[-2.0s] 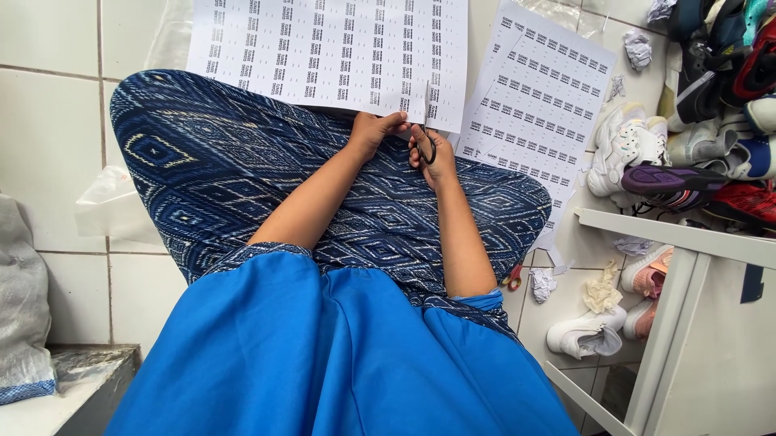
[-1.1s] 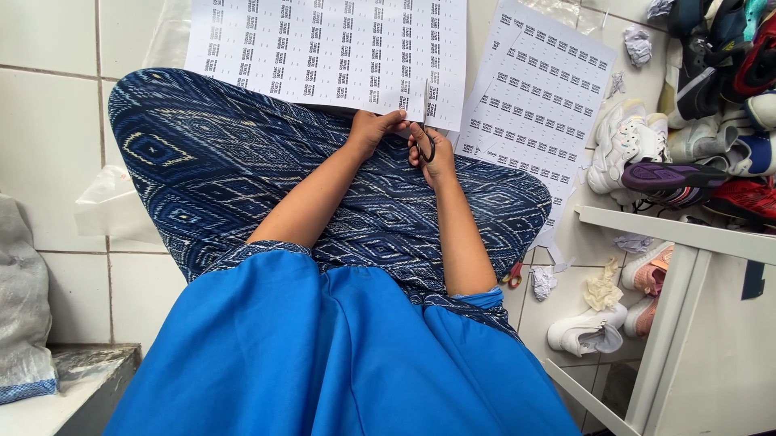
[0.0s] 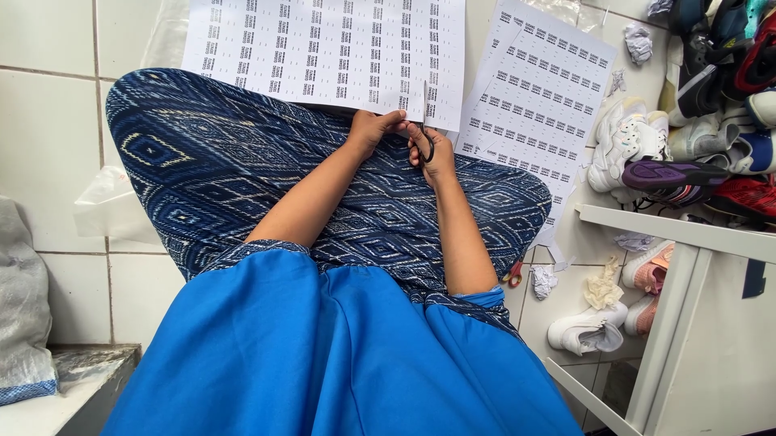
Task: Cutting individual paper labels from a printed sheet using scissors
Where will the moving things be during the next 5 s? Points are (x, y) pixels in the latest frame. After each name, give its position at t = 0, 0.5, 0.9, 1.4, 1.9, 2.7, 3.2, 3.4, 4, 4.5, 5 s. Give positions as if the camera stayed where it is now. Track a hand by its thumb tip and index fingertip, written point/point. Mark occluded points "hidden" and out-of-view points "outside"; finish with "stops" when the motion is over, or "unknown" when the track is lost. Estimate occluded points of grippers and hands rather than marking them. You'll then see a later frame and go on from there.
black-handled scissors: (423, 125) (426, 123) (426, 123) (426, 124) (426, 123) (427, 115) (431, 113) stops
left hand: (404, 118)/(394, 108) (407, 121)/(398, 112) (407, 123)/(400, 112) (408, 122)/(400, 112) (406, 122)/(398, 113) (408, 124)/(400, 114) (410, 127)/(402, 117) stops
right hand: (408, 120)/(411, 138) (416, 115)/(411, 135) (414, 117)/(413, 135) (411, 119)/(412, 135) (416, 116)/(411, 134) (415, 107)/(415, 128) (417, 104)/(418, 126) (418, 103)/(419, 125) stops

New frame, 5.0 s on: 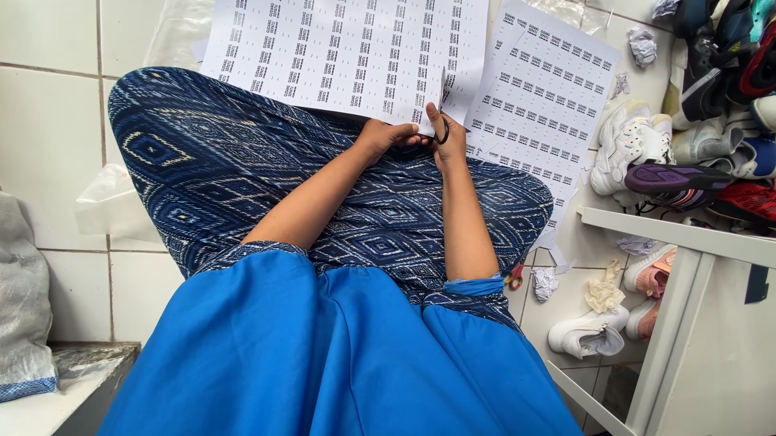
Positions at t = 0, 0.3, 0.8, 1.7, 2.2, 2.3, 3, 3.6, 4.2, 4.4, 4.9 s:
black-handled scissors: (439, 110) (439, 112) (442, 107) (445, 107) (444, 110) (443, 111) (448, 109) (451, 105) stops
left hand: (421, 131)/(413, 119) (420, 132)/(412, 121) (421, 134)/(414, 122) (422, 140)/(414, 132) (423, 141)/(417, 133) (422, 141)/(416, 133) (422, 147)/(417, 140) (422, 150)/(418, 144) (422, 155)/(418, 149) stops
right hand: (428, 100)/(426, 122) (424, 102)/(425, 124) (429, 92)/(424, 114) (429, 93)/(430, 120) (426, 97)/(430, 120) (426, 97)/(428, 119) (432, 100)/(434, 121) (437, 95)/(440, 119) (439, 86)/(438, 112) stops

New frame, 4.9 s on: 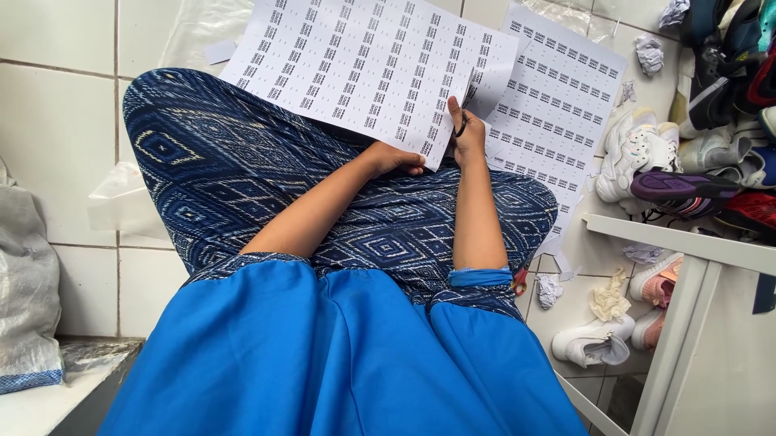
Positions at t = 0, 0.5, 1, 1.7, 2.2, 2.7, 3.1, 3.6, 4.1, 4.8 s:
black-handled scissors: (462, 107) (462, 108) (466, 102) (466, 105) (465, 107) (472, 98) (469, 101) (474, 97) (480, 92) (486, 89)
left hand: (427, 162)/(424, 158) (427, 164)/(424, 160) (426, 168)/(422, 164) (423, 174)/(421, 171) (420, 175)/(420, 172) (423, 174)/(421, 171) (423, 176)/(421, 172) (422, 177)/(420, 174) stops
right hand: (447, 94)/(449, 120) (450, 101)/(453, 126) (452, 91)/(454, 115) (452, 94)/(453, 117) (451, 99)/(455, 121) (463, 90)/(464, 113) (454, 88)/(459, 115) (464, 88)/(465, 110) (471, 82)/(468, 103) (474, 76)/(473, 93)

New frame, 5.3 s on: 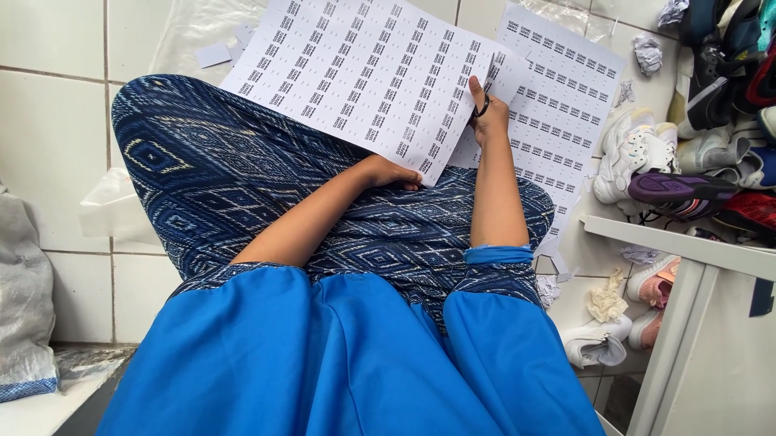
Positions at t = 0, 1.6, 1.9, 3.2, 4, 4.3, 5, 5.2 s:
black-handled scissors: (485, 90) (503, 80) (511, 83) (504, 112) (511, 114) (488, 108) (420, 135) (419, 135)
large printed label sheet: (373, 71) (370, 74) (375, 67) (334, 13) (325, 32) stops
strip of printed labels: hidden (519, 74) (510, 78) (475, 94) (505, 61) (446, 71) (437, 76) (434, 78)
left hand: (420, 179)/(421, 179) (417, 181)/(415, 182) (419, 167)/(417, 173) (363, 23)/outside (403, 106)/(407, 90) (397, 93)/(395, 73) (393, 95)/(393, 82) (399, 96)/(399, 83)
right hand: (470, 76)/(488, 106) (490, 63)/(502, 92) (503, 64)/(509, 98) (479, 121)/(494, 114) (487, 98)/(507, 100) (460, 105)/(471, 102) (404, 148)/(402, 138) (405, 151)/(404, 137)

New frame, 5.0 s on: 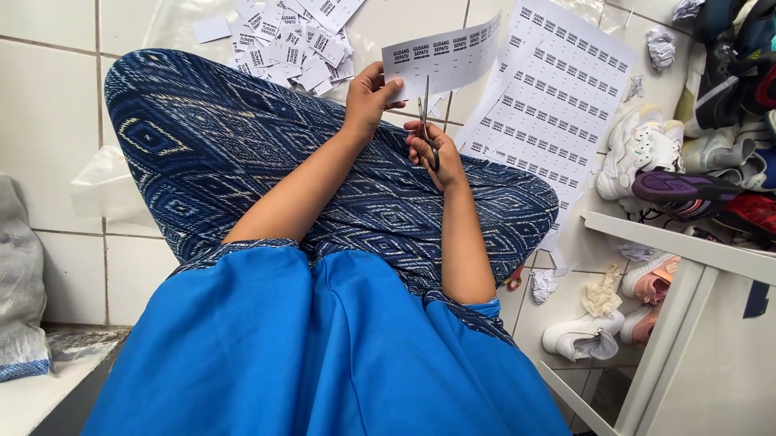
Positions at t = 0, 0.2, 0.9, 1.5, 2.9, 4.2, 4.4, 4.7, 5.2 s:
strip of printed labels: (445, 62) (442, 65) (453, 78) stops
left hand: (400, 81)/(400, 67) (406, 82)/(406, 68) (404, 91)/(405, 80) (409, 94)/(408, 83) (400, 96)/(410, 79) (410, 97)/(411, 91) stops

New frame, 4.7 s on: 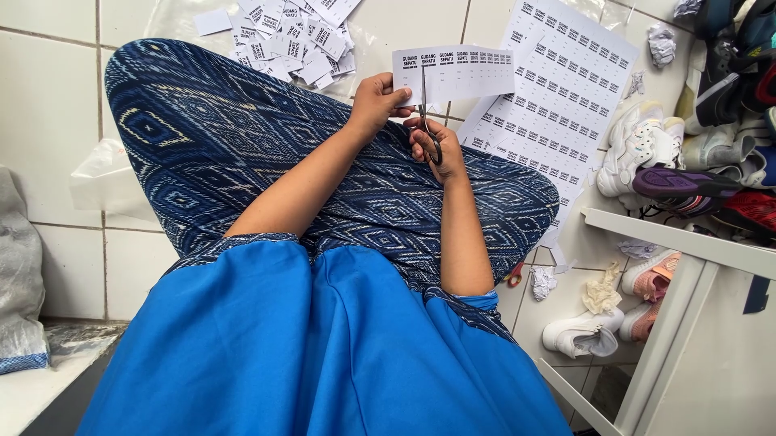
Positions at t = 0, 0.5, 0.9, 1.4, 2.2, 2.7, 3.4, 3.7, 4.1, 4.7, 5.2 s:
strip of printed labels: (455, 74) (453, 73) (456, 79) (458, 79) (465, 91) (466, 94) (471, 100) (473, 71) stops
single paper label: hidden hidden hidden hidden (413, 91) (414, 94) (414, 96) (413, 92) (395, 69) (380, 61) (398, 69)
left hand: (411, 91)/(412, 86) (411, 91)/(412, 86) (413, 92)/(413, 91) (415, 92)/(415, 92) (415, 102)/(414, 100) (416, 105)/(415, 103) (415, 110)/(414, 109) (414, 103)/(413, 101) (398, 84)/(395, 82) (393, 75)/(384, 70) (402, 88)/(395, 92)

